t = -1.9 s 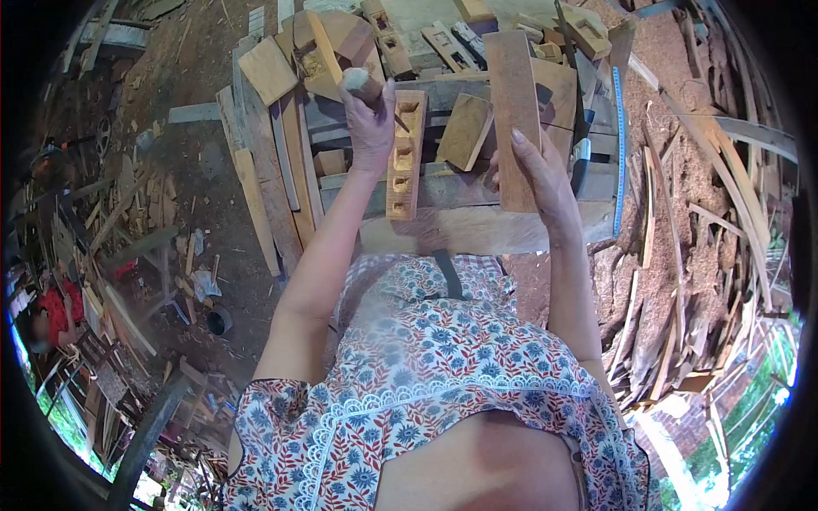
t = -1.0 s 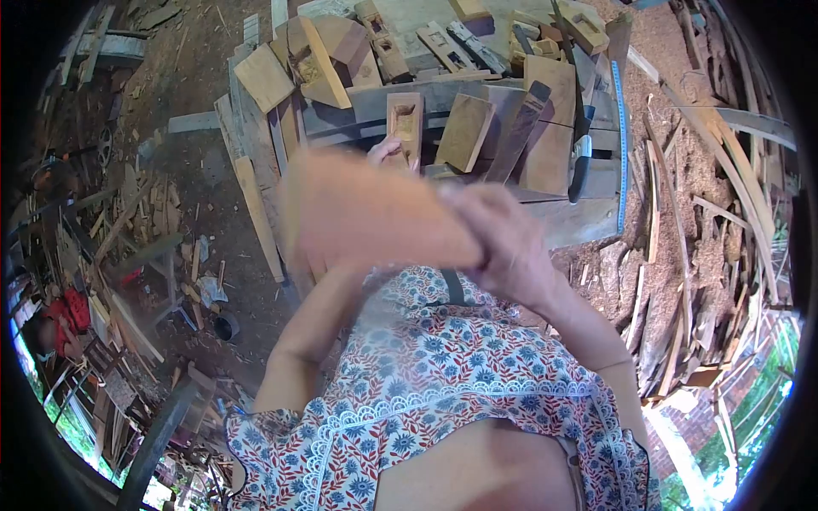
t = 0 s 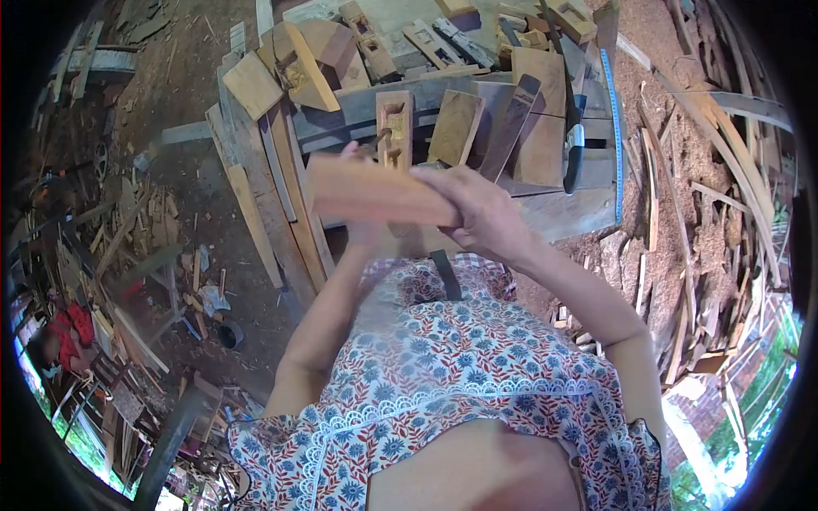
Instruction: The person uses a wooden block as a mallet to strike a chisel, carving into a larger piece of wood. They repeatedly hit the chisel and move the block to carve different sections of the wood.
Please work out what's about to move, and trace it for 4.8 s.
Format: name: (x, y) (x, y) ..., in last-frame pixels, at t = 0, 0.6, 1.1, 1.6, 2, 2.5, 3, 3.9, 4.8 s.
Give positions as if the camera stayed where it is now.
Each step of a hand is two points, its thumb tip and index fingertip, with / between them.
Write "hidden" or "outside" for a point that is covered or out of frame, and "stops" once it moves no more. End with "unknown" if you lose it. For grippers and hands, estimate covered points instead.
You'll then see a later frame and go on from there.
wooden-handled chisel: (371, 148) (367, 159) (378, 159) (382, 151) (371, 183) hidden hidden (390, 186) (392, 163)
long reddish wooden block (mallet): (383, 194) (459, 138) (356, 239) (372, 193) (502, 117) (422, 223) (392, 204) (515, 139) (387, 223)
left hand: (382, 170)/(355, 150) (380, 161)/(363, 145) (394, 159)/(375, 142) (393, 156)/(376, 142) (388, 178)/(369, 162) (409, 172)/(392, 150) (400, 166)/(383, 147) (401, 195)/(388, 176) (413, 190)/(387, 154)
right hand: (437, 226)/(416, 170) (474, 193)/(489, 142) (438, 245)/(394, 201) (426, 214)/(386, 190) (490, 164)/(514, 125) (463, 234)/(474, 175) (447, 223)/(414, 186) (501, 185)/(525, 151) (453, 220)/(415, 188)

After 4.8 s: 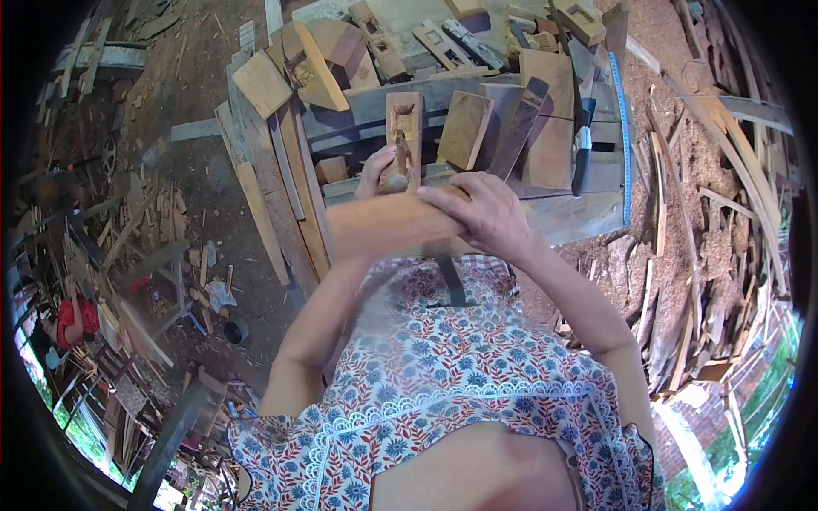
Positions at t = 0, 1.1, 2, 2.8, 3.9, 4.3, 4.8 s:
wooden-handled chisel: (400, 164) (409, 166) (381, 163) (431, 152) (413, 198) (405, 169) (391, 153)
long reddish wooden block (mallet): (394, 224) (452, 282) (512, 164) (531, 206) (534, 149) (541, 146) (462, 170)
left hand: (421, 191)/(396, 155) (422, 178)/(407, 155) (396, 169)/(379, 148) (431, 166)/(429, 134) (421, 203)/(424, 180) (413, 169)/(405, 144) (421, 170)/(421, 140)
right hand: (460, 222)/(423, 189) (479, 237)/(487, 205) (487, 216)/(514, 172) (485, 233)/(513, 188) (515, 196)/(545, 167) (515, 194)/(546, 165) (472, 214)/(490, 178)

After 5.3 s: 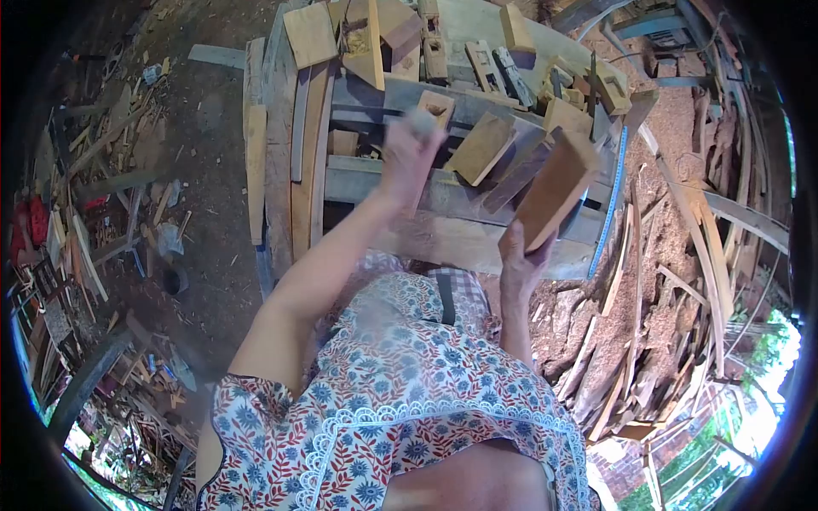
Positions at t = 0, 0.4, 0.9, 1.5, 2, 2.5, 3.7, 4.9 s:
wooden-handled chisel: (417, 128) (363, 121) (417, 177) (439, 175) (454, 155) (444, 170) (423, 205) (430, 198)
long reddish wooden block (mallet): (556, 189) (571, 210) (576, 196) (504, 206) (462, 195) (541, 148) (544, 170) (424, 248)
left hand: (437, 136)/(429, 123) (385, 108)/(373, 115) (441, 179)/(421, 169) (453, 188)/(445, 164) (442, 174)/(444, 151) (455, 181)/(444, 159) (427, 210)/(427, 188) (437, 228)/(436, 189)
right hand: (512, 223)/(543, 209) (549, 237)/(563, 222) (560, 232)/(571, 212) (508, 240)/(526, 203) (498, 233)/(498, 185) (514, 204)/(548, 155) (538, 220)/(560, 181) (479, 272)/(460, 228)

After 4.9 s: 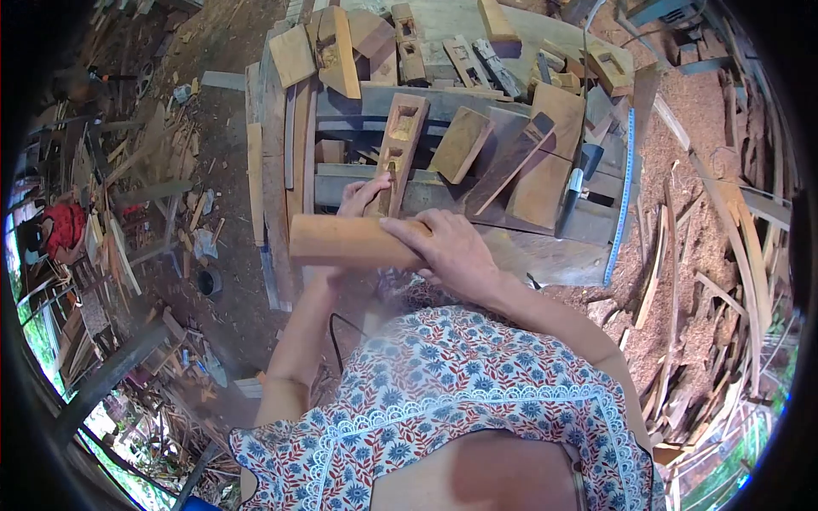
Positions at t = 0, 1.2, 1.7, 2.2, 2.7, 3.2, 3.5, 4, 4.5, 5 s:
wooden-handled chisel: (382, 195) (378, 202) (380, 192) (365, 170) (388, 157) (434, 152) (441, 146) (404, 128) (355, 126) (370, 125)
long reddish wooden block (mallet): (358, 241) (331, 284) (371, 238) (552, 162) (516, 151) (510, 130) (496, 136) (562, 157) (549, 151) (532, 117)
left hand: (391, 224)/(388, 186) (388, 227)/(387, 187) (386, 220)/(381, 196) (381, 170)/(372, 161) (407, 162)/(390, 150) (436, 166)/(423, 145) (452, 156)/(437, 140) (413, 135)/(394, 122) (373, 120)/(346, 113) (384, 121)/(365, 115)
right hand: (426, 268)/(390, 220) (404, 287)/(359, 256) (433, 273)/(400, 224) (535, 212)/(562, 177) (515, 218)/(541, 163) (498, 204)/(526, 144) (493, 183)/(514, 131) (542, 199)/(576, 166) (530, 199)/(562, 164) (513, 179)/(547, 132)

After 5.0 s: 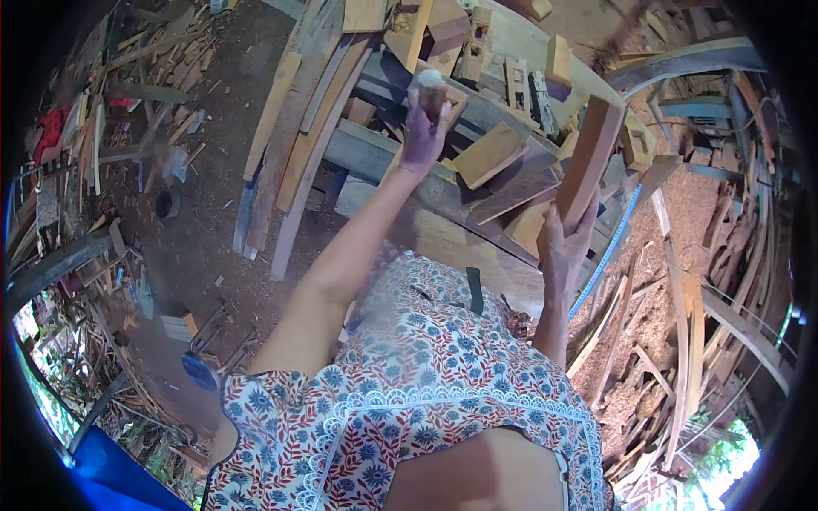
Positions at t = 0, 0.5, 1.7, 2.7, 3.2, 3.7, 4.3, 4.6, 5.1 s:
wooden-handled chisel: (431, 102) (453, 106) (414, 101) (399, 109) (393, 113) (392, 130) (378, 136) (372, 139) (360, 145)
long reddish wooden block (mallet): (588, 162) (533, 91) (547, 140) (428, 87) (566, 196) (560, 195) (435, 143) (435, 157) (557, 193)
left hand: (446, 105)/(430, 92) (461, 113)/(451, 98) (439, 99)/(424, 95) (453, 113)/(438, 97) (410, 122)/(403, 113) (415, 136)/(399, 122) (426, 154)/(422, 139) (410, 139)/(407, 132) (380, 141)/(373, 141)
right hand: (552, 206)/(592, 179) (517, 168)/(548, 108) (534, 204)/(563, 149) (481, 160)/(482, 93) (538, 254)/(563, 212) (542, 252)/(570, 211) (477, 231)/(485, 147) (467, 226)/(469, 155) (537, 239)/(569, 205)

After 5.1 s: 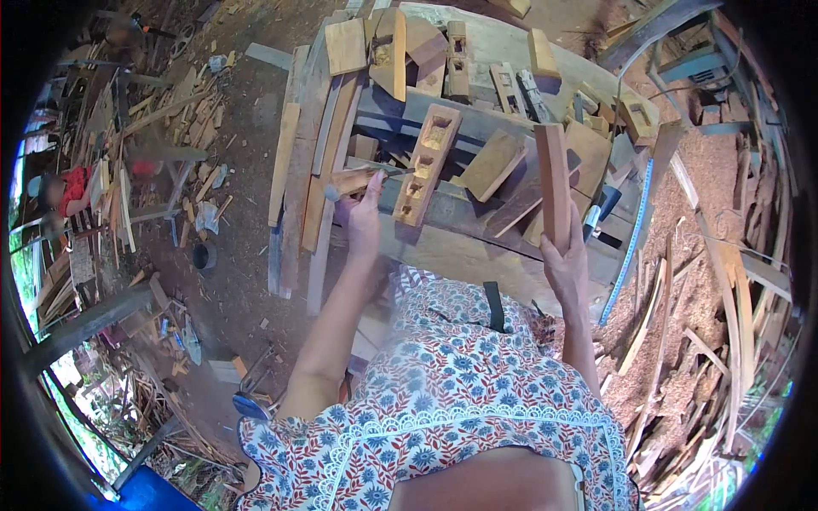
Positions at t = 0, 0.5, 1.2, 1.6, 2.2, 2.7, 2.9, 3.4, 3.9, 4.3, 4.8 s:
wooden-handled chisel: (359, 180) (360, 188) (362, 198) (372, 189) (378, 190) (399, 196) (398, 197) (396, 195) (384, 198) (394, 196) (394, 188)
long reddish wooden block (mallet): (555, 188) (365, 221) (500, 153) (541, 174) (502, 170) (358, 235) (356, 239) (361, 242) (382, 261) (374, 260) (384, 245)
left hand: (376, 173)/(370, 174) (360, 231)/(377, 215) (359, 188)/(360, 187) (382, 182)/(368, 176) (392, 188)/(376, 180) (412, 208)/(395, 194) (411, 205)/(394, 193) (401, 193)/(396, 189) (391, 194)/(380, 189) (407, 200)/(391, 192) (402, 191)/(387, 185)
right hand: (543, 238)/(570, 197) (447, 265)/(418, 206) (496, 221)/(517, 164) (531, 235)/(560, 184) (506, 244)/(529, 180) (409, 275)/(379, 221) (406, 273)/(371, 228) (413, 275)/(385, 224) (436, 303)/(410, 250) (435, 292)/(408, 248) (430, 261)/(403, 235)

